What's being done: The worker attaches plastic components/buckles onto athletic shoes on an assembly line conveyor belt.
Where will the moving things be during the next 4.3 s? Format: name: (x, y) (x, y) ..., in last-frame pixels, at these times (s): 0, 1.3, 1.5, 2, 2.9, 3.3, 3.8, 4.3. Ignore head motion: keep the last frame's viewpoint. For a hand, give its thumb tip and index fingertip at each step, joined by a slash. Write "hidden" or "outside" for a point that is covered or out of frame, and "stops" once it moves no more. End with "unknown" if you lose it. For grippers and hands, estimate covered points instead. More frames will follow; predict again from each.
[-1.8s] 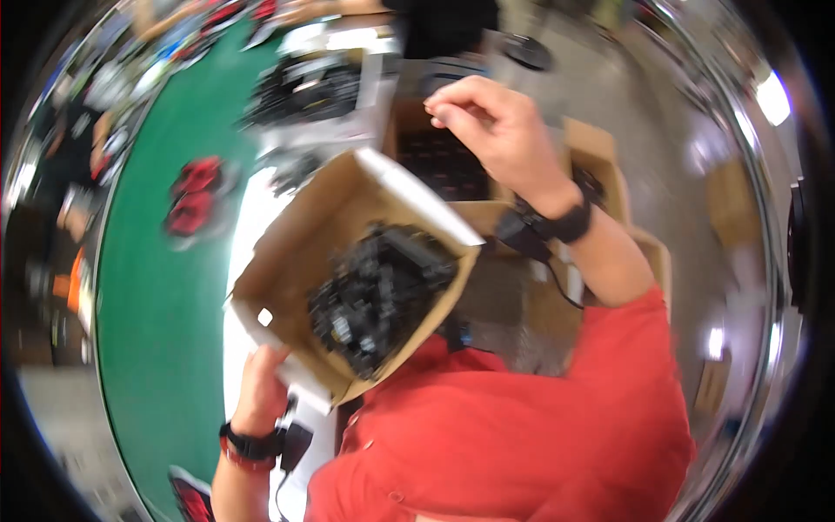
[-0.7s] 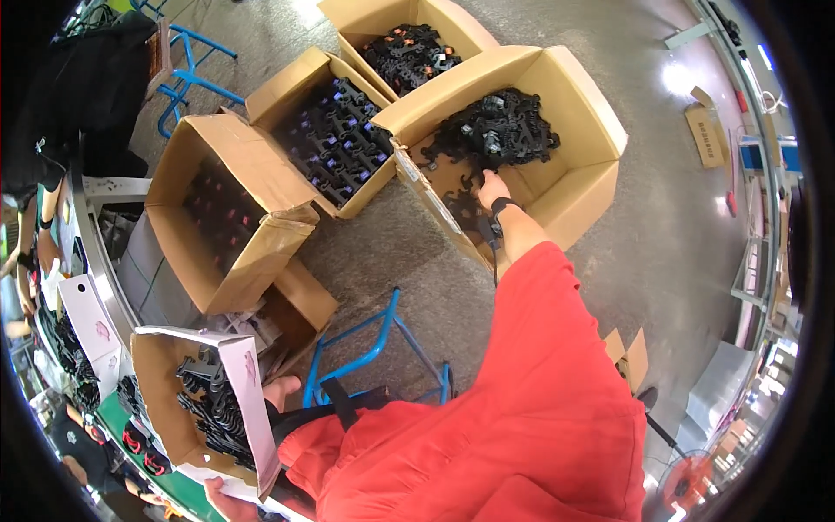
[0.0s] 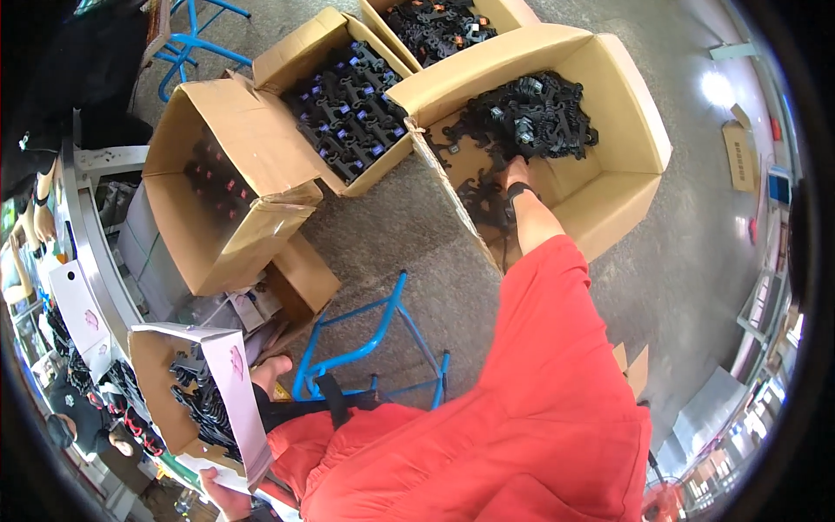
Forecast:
bunch of black plastic hangers: (483, 200) (480, 195) (455, 155) (450, 153) (461, 174) (475, 190) stops
right hand: (495, 175)/(514, 164) (484, 212)/(489, 189) (467, 174)/(464, 151) (463, 149)/(458, 140) (481, 179)/(468, 161) (490, 204)/(478, 188) (491, 193)/(486, 175) (489, 194)/(468, 160)

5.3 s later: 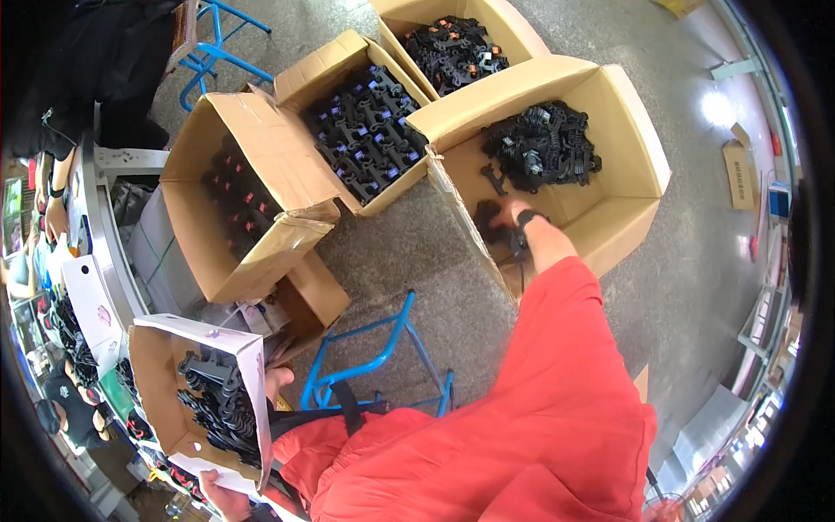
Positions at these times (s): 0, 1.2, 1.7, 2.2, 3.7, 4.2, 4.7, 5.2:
white cardboard shoebox of hangers: (200, 398) (224, 375) outside outside outside stops
bunch of black plastic hangers: (493, 222) (526, 173) (535, 130) (204, 98) (298, 511) (300, 513) (298, 511) outside
left hand: (209, 473)/(206, 456) (231, 459)/(232, 450) outside outside outside/(297, 514) (311, 521)/(303, 518) outside/(304, 519) outside/(266, 520)
right hand: (487, 229)/(490, 205) (498, 176)/(497, 178) (512, 85)/(498, 97) (175, 162)/(202, 155) (293, 518)/(292, 509) (282, 514)/(274, 512) (291, 514)/(283, 511) outside

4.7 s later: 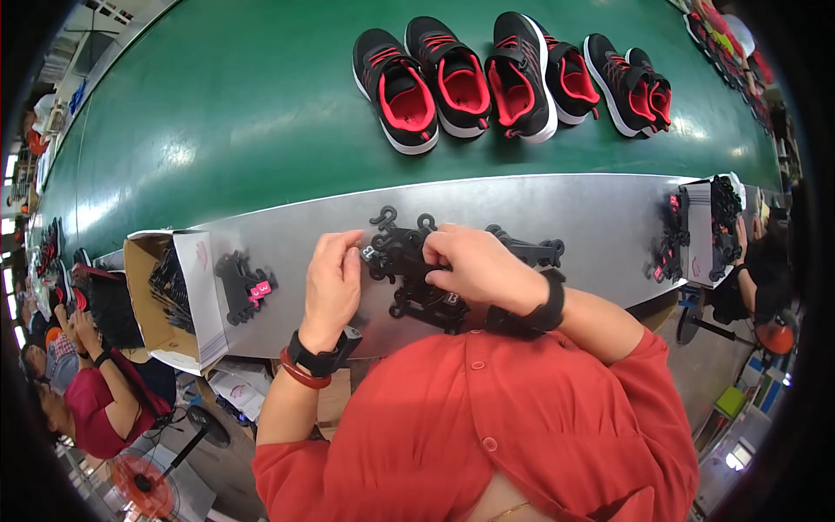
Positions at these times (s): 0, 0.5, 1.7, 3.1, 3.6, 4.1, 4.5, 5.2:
bunch of black plastic hangers: (417, 271) (456, 259) (456, 259) (456, 259) (456, 259) (451, 264) (455, 261) (494, 266)
black plastic shoe hanger: hidden (459, 269) (424, 183) (366, 154) (328, 136) stops
black and red sneaker: (395, 91) (395, 91) (350, 96) (327, 97) (319, 76) (288, 80) stops
black and red sneaker: (449, 76) (449, 76) (449, 76) (400, 48) (365, 62) stops
left hand: (352, 251)/(359, 236) (428, 228)/(437, 218) (382, 152)/(383, 138) (338, 172)/(359, 151) (286, 145)/(329, 97) (406, 173)/(426, 166) (406, 174)/(418, 165) (478, 222)/(469, 218)
right hand: (433, 275)/(441, 262) (481, 257)/(463, 249) (441, 187)/(420, 167) (411, 130)/(413, 119) (476, 196)/(478, 190) (484, 302)/(498, 270) (497, 295)/(505, 277) (516, 204)/(517, 175)

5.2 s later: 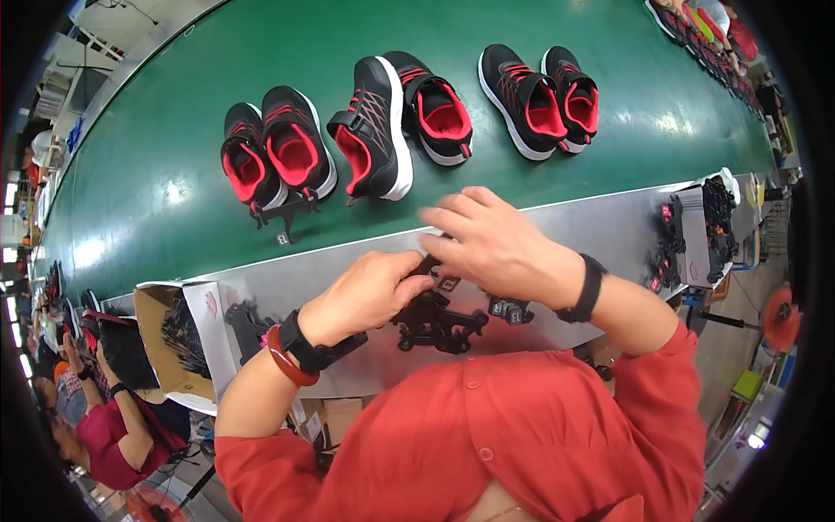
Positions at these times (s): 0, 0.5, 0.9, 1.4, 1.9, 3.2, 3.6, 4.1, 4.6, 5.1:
bunch of black plastic hangers: (433, 317) (447, 300) (447, 300) (447, 300) (447, 300) (447, 300) (447, 300) (447, 300) (460, 304) (488, 297)
black plastic shoe hanger: (437, 265) (409, 206) (438, 207) (415, 207) (394, 179) (365, 187) (355, 186) (367, 178) (364, 168) (364, 168)
black and red sneaker: (372, 129) (372, 122) (360, 116) (363, 110) (350, 121) (319, 135) (312, 132) (320, 125) (311, 127) (311, 127)
black and red sneaker: (433, 111) (433, 111) (433, 111) (433, 111) (414, 106) (405, 92) (397, 92) (372, 101) (362, 110) (362, 110)
left hand: (421, 276)/(415, 271) (362, 206)/(371, 177) (383, 205)/(392, 186) (371, 195)/(387, 161) (363, 198)/(382, 173) (333, 205)/(348, 186) (329, 203)/(348, 178) (316, 194)/(344, 166) (343, 226)/(367, 199) (442, 288)/(451, 248)
right hand: (454, 257)/(450, 230) (431, 214)/(416, 188) (456, 221)/(437, 194) (432, 212)/(410, 201) (458, 158)/(449, 143) (403, 181)/(419, 158) (396, 157)/(393, 143) (411, 156)/(399, 133) (456, 293)/(459, 262) (495, 262)/(492, 257)

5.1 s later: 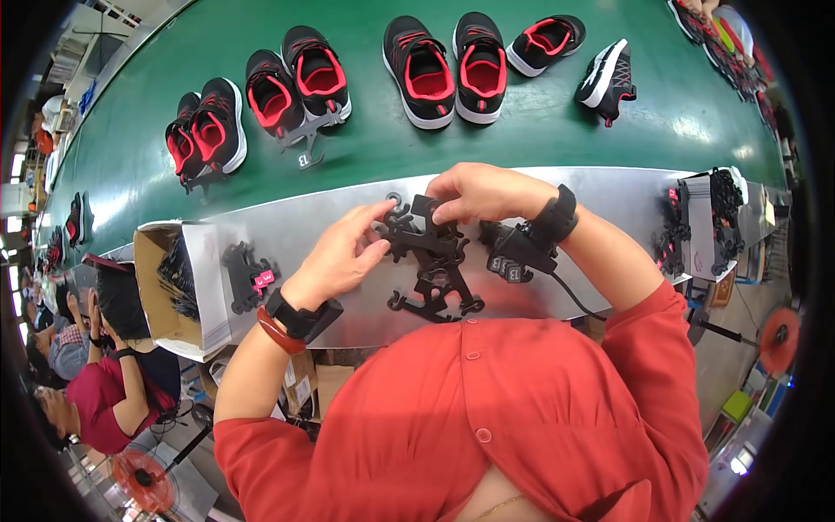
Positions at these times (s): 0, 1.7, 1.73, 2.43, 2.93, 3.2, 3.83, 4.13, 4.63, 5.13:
bunch of black plastic hangers: (428, 258) (475, 249) stops
black plastic shoe hanger: hidden (463, 206) (463, 204) (444, 193) (455, 180) (445, 145) (443, 158) (436, 167) (443, 152) (431, 161)
black and red sneaker: (419, 72) (419, 72) (419, 72) (419, 72) (419, 72) (408, 67) (388, 73) (382, 80) (380, 82) (405, 73)
left hand: (381, 245)/(393, 206) (445, 206)/(458, 153) (448, 199)/(458, 139) (471, 167)/(476, 130) (442, 138)/(451, 128) (396, 131)/(405, 104) (403, 146)/(407, 133) (405, 145)/(408, 130) (407, 145)/(407, 132) (394, 132)/(403, 104)
right hand: (437, 223)/(439, 217) (491, 228)/(481, 194) (492, 228)/(483, 194) (489, 215)/(484, 211) (488, 188)/(474, 186) (454, 144)/(456, 149) (452, 161)/(451, 166) (448, 172)/(441, 173) (452, 159)/(446, 159) (449, 159)/(430, 156)

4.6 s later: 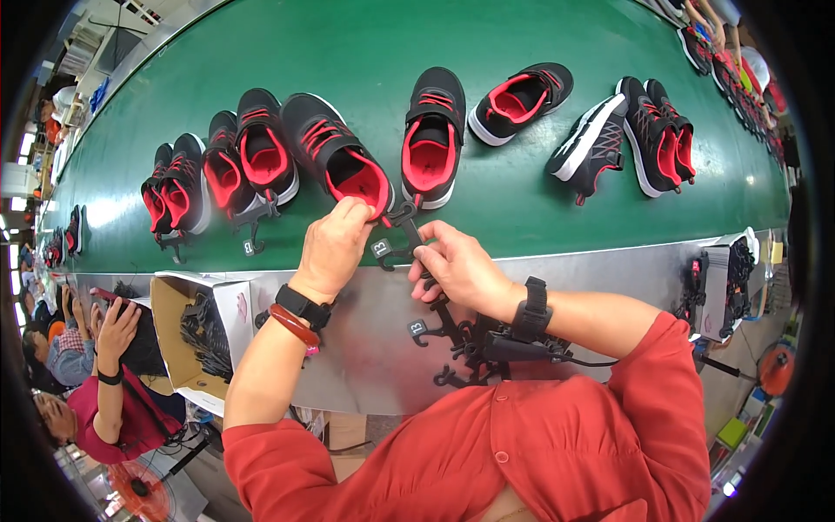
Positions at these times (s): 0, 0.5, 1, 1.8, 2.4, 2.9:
black plastic shoe hanger: (411, 235) (397, 245) (383, 215) (389, 201) (406, 210) (406, 210)
black plastic shoe hanger: hidden hidden hidden hidden (493, 288) (506, 267)
black and red sneaker: (337, 155) (366, 141) (363, 149) (350, 139) (368, 143) (368, 143)
black and red sneaker: (432, 137) (432, 137) (435, 127) (414, 130) stops
left hand: (371, 226)/(369, 213) (357, 211)/(365, 180) (360, 227)/(376, 198) (336, 222)/(382, 179) (468, 267)/(472, 230) (492, 287)/(475, 302)
right hand: (418, 248)/(415, 243) (414, 249)/(396, 239) (431, 208)/(429, 179) (466, 190)/(444, 167) (490, 284)/(469, 247) (517, 284)/(496, 263)

